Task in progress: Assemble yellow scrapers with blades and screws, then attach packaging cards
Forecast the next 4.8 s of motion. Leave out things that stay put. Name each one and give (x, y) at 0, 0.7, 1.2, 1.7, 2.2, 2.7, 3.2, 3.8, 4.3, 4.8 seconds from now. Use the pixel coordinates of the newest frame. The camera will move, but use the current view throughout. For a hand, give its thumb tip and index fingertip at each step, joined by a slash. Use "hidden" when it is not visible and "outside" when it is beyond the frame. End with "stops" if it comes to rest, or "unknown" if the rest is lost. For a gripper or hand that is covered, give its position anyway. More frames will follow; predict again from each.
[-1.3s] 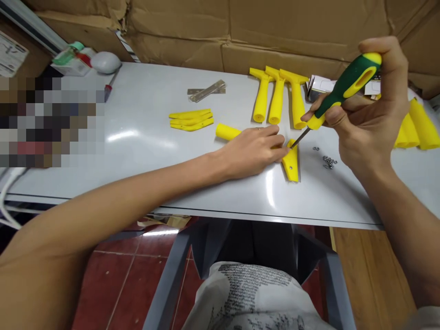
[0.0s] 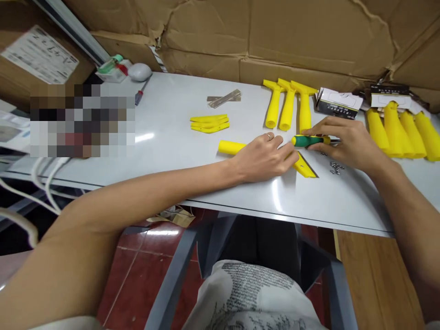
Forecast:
yellow scraper with fitted blade: (269, 155) (270, 151) (283, 100) (286, 70) (264, 62) (257, 34) (296, 49) (296, 74) (328, 136) (344, 157)
black and white packaging card: (340, 101) (337, 104) (363, 100) (331, 115) (344, 108) (344, 101) (335, 103) (340, 106) (326, 128) (340, 125)
left hand: (289, 149)/(287, 154) (289, 143)/(286, 148) (283, 107)/(283, 100) (274, 87)/(273, 85) (236, 30)/(232, 41) (207, 28)/(213, 24) (254, 44)/(227, 56) (259, 65)/(238, 82) (302, 113)/(287, 110) (323, 122)/(299, 137)
right hand: (310, 144)/(303, 136) (335, 122)/(340, 95) (345, 102)/(372, 76) (362, 92)/(329, 102) (368, 96)/(336, 109) (400, 71)/(340, 96) (325, 122)/(324, 109) (326, 123)/(329, 107) (318, 141)/(312, 122) (320, 138)/(313, 122)

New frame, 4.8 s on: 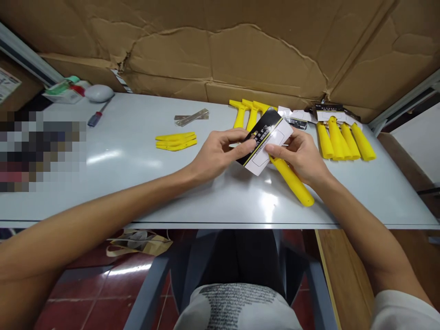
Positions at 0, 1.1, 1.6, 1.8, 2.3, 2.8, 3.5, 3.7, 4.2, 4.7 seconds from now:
green and yellow screwdriver: (276, 152) (276, 152) (276, 152) (276, 152) (276, 152) (276, 152) (276, 152) (276, 152) (276, 152) (289, 130)
yellow scraper with fitted blade: (280, 165) (358, 140) (351, 137) (348, 135) stops
black and white packaging card: (264, 142) (347, 113) (341, 110) (339, 109) (341, 110) stops
yellow scraper handle: (267, 122) (267, 122) (267, 122) (267, 122) (267, 122) (267, 122) (283, 106) (273, 96) (240, 108) (205, 148)
left hand: (263, 138)/(254, 150) (239, 139)/(241, 124) (238, 140)/(242, 126) (239, 140)/(243, 128) (193, 112)/(190, 104) (195, 122)/(194, 115) (195, 118)/(193, 112) (202, 114)/(196, 101) (214, 95)/(208, 84) (228, 121)/(224, 96)
right hand: (264, 150)/(265, 136) (353, 120)/(353, 115) unknown

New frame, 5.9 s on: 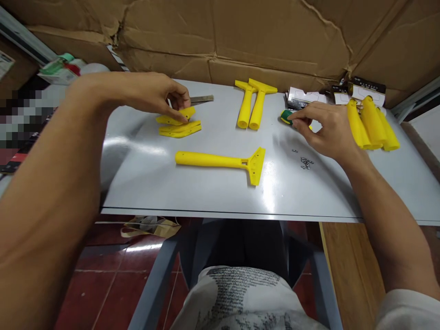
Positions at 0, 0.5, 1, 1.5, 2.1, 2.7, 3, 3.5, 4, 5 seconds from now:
metal scraper blade: (199, 99) (197, 99) (198, 99) (194, 100) (266, 128) (270, 133) (277, 128) (276, 130) (277, 147) (268, 157)
left hand: (192, 125)/(186, 114) (200, 98)/(193, 93) (196, 106)/(191, 95) (194, 104)/(190, 100) (264, 138)/(252, 132) (266, 152)/(265, 146) (268, 146)/(268, 139) (268, 138)/(266, 130) (242, 170)/(258, 142) (245, 162)/(250, 155)
right hand: (294, 120)/(286, 124) (299, 119)/(289, 122) (303, 116)/(295, 118) (297, 122)/(289, 125) (265, 137)/(271, 138) (270, 133)/(278, 135) (277, 131)/(284, 134) (278, 137)/(281, 122) (280, 139)/(280, 133) (265, 155)/(269, 147)

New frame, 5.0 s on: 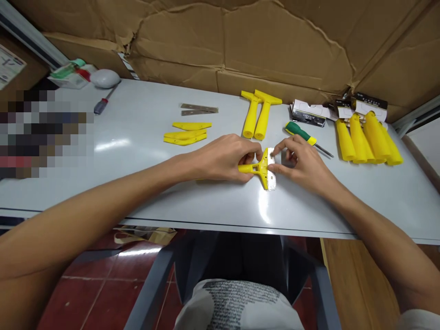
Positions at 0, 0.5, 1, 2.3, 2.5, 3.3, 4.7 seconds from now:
yellow scraper handle: (234, 169) (231, 176) (230, 178) (230, 178) (230, 178) (235, 169) (233, 163)
metal scraper blade: (272, 169) (273, 178) (273, 178) (270, 184) stops
yellow plastic clamp plate: (192, 126) (192, 126) hidden (266, 161) (264, 161) (287, 136) (268, 163)
right hand: (269, 167)/(273, 159) (268, 172)/(273, 172) (270, 173)/(273, 174) (268, 173)/(255, 164) (264, 176)/(256, 166) (271, 162)/(271, 136) (266, 183)/(256, 159)

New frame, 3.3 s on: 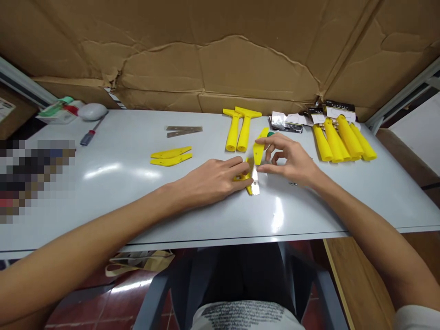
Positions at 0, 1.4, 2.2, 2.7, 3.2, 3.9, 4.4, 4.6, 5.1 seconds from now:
yellow scraper handle: (219, 182) (217, 176) (212, 176) (214, 180) (219, 178) (216, 175) stops
metal scraper blade: (255, 181) (255, 181) (254, 170) (253, 164) (254, 163) (255, 169) (254, 164) (253, 168) (252, 170)
yellow plastic clamp plate: (260, 147) (249, 173) (242, 176) (245, 166) (247, 166) (246, 171) (245, 165) (245, 169) (245, 170)
left hand: (240, 178)/(248, 179) (234, 175)/(240, 181) (239, 174)/(239, 171) (243, 174)/(241, 166) (247, 175)/(247, 173) (253, 179)/(243, 180) (248, 172)/(243, 176) (245, 174)/(238, 180) (244, 175)/(230, 182)
right hand: (254, 171)/(252, 147) (253, 192)/(242, 169) (247, 199)/(239, 179) (248, 173)/(249, 171) (245, 174)/(256, 168) (255, 178)/(261, 192) (251, 166)/(255, 164) (275, 149)/(280, 152) (275, 180)/(277, 182)

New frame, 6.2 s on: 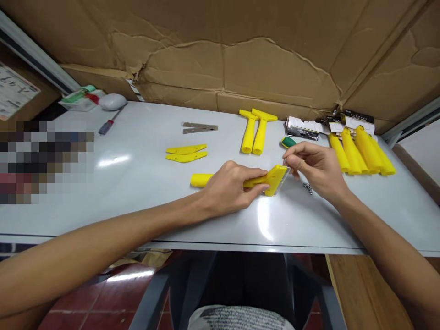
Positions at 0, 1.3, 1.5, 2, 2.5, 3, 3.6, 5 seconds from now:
yellow scraper handle: (242, 182) (244, 178) (244, 178) (238, 179) (234, 181) (232, 202) (232, 203) (238, 186)
metal scraper blade: (282, 180) (282, 174) (281, 174) (275, 176) (269, 170) (275, 180) (276, 182) (280, 174)
yellow plastic clamp plate: (276, 179) (274, 174) (273, 174) (268, 177) (263, 170) (269, 181) (269, 182) (272, 176)
small metal screw: (285, 161) (276, 172) (275, 171) (269, 170) (265, 163) (267, 173) hidden hidden
small metal screw: hidden hidden hidden hidden (295, 174) (277, 166) (268, 175) hidden
left hand: (267, 184)/(269, 179) (266, 180)/(264, 181) (266, 179)/(265, 179) (271, 181)/(263, 172) (265, 178)/(258, 166) (272, 189)/(264, 177) (272, 191)/(266, 181) (270, 178)/(269, 175)
right hand: (280, 160)/(283, 160) (267, 178)/(280, 177) (270, 182)/(278, 176) (266, 183)/(277, 177) (297, 175)/(297, 176) (282, 167)/(279, 168) (270, 177)/(270, 178) (269, 181)/(273, 164)

